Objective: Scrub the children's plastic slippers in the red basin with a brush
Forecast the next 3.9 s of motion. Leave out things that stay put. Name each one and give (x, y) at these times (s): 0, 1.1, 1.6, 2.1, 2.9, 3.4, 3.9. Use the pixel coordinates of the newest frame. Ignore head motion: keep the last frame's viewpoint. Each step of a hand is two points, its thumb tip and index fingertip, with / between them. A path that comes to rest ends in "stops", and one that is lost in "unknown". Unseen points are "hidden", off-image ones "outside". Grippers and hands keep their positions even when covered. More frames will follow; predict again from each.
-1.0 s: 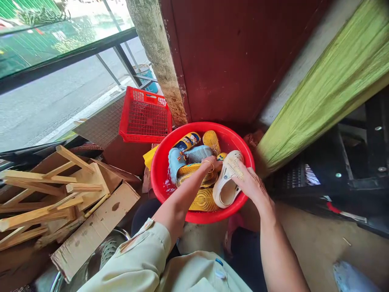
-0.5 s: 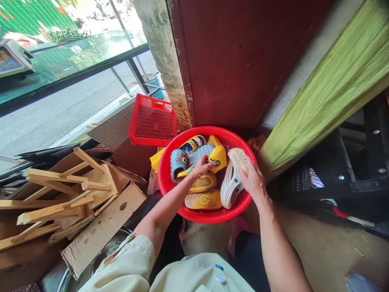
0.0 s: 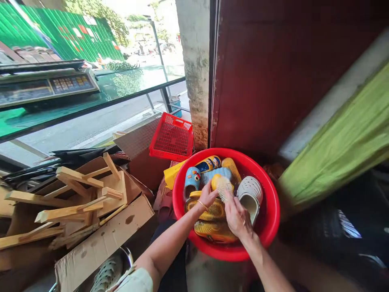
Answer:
scrub brush with blue handle: (226, 192) (247, 185) (245, 193) (262, 190) (273, 186) (254, 185) (242, 180)
yellow dinosaur slipper: (219, 183) (222, 188) (210, 177) (209, 184) (208, 177) stops
yellow dinosaur slipper: (231, 169) (231, 169) (231, 169) (231, 169) (234, 170) (228, 178) (219, 189)
left hand: (223, 188)/(219, 180) (218, 194)/(216, 175) (202, 183)/(203, 170) (203, 181)/(200, 170) (240, 172)/(230, 165) unknown
right hand: (230, 200)/(227, 187) (244, 183)/(244, 174) (241, 193)/(237, 186) (260, 192)/(258, 183) (271, 194)/(269, 184) (251, 196)/(248, 184) (240, 185)/(237, 178)

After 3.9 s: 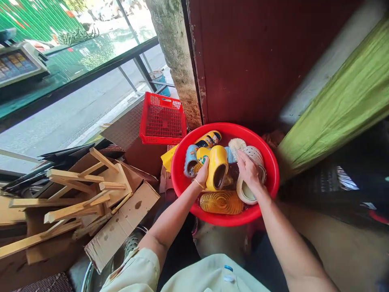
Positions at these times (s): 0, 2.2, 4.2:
scrub brush with blue handle: (239, 154) (232, 184) (233, 152)
yellow dinosaur slipper: (217, 166) (220, 159) (219, 153)
left hand: (207, 157)/(218, 161) (217, 154)/(220, 154) (227, 168)/(209, 148)
right hand: (238, 160)/(234, 153) (223, 163)/(225, 161) (234, 158)/(228, 161)

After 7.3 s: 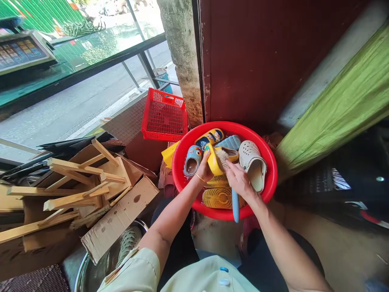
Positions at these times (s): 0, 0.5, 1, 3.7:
scrub brush with blue handle: (229, 174) (237, 167) (243, 166) (256, 163)
yellow dinosaur slipper: (208, 153) (208, 153) hidden (200, 165)
yellow dinosaur slipper: (214, 160) (222, 172) (231, 163) (231, 163)
left hand: (208, 150)/(220, 153) (215, 162)/(226, 165) unknown
right hand: (228, 171)/(225, 162) (235, 162)/(232, 155) (242, 169)/(241, 159) (244, 167)/(258, 152)

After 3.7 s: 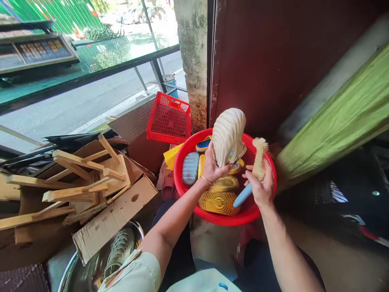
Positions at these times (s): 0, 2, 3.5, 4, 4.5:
scrub brush with blue handle: (257, 169) (242, 166) (249, 199) (253, 175) (240, 192)
white perforated clog: hidden (209, 152) hidden (217, 140) (222, 145)
right hand: (246, 171)/(259, 158) (242, 173)/(246, 158) (234, 175)/(234, 174) (251, 173)/(255, 165) (233, 179)/(230, 174)

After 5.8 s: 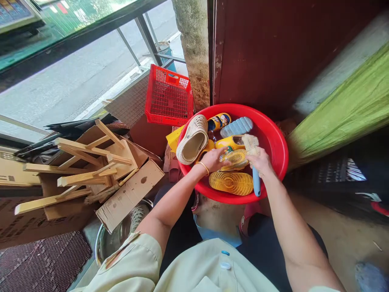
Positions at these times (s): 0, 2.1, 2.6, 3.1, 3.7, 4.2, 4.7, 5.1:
scrub brush with blue handle: (252, 156) (247, 143) (237, 152) (266, 154) (265, 136) (239, 141) (256, 135) (255, 135)
yellow dinosaur slipper: (230, 144) (230, 144) (230, 144) (230, 144) (230, 144) (236, 140) (238, 133) (241, 127)
yellow and blue cartoon slipper: hidden (226, 147) (229, 148) (222, 153) (217, 152) (220, 142) stops
yellow slipper with ribbed sole: (233, 160) hidden hidden (216, 171) stops
left hand: (232, 163)/(229, 149) (222, 134)/(232, 137) (223, 139)/(226, 142) (216, 145)/(216, 135) (230, 157)/(234, 154) (225, 136)/(233, 150) unknown
right hand: (246, 156)/(251, 148) (251, 150)/(251, 141) (236, 154)/(235, 146) (257, 148)/(271, 140) (258, 148)/(272, 132) (244, 152)/(247, 137) (249, 150)/(262, 133) (255, 144)/(256, 134)

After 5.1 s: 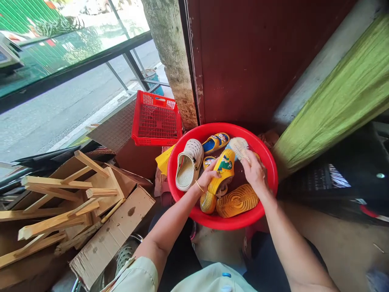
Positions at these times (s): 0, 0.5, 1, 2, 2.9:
scrub brush with blue handle: (243, 152) (243, 159) (231, 172) (238, 171) (238, 159)
yellow dinosaur slipper: (222, 169) (213, 158) (226, 167) (217, 153) (239, 166)
left hand: (220, 175)/(224, 159) (205, 156)/(215, 154) (216, 158)/(225, 159) (217, 156)/(203, 138) (232, 166)/(216, 145)
right hand: (243, 161)/(244, 151) (244, 164)/(246, 154) (229, 170)/(225, 163) (239, 176)/(237, 167) (234, 166)/(234, 158)

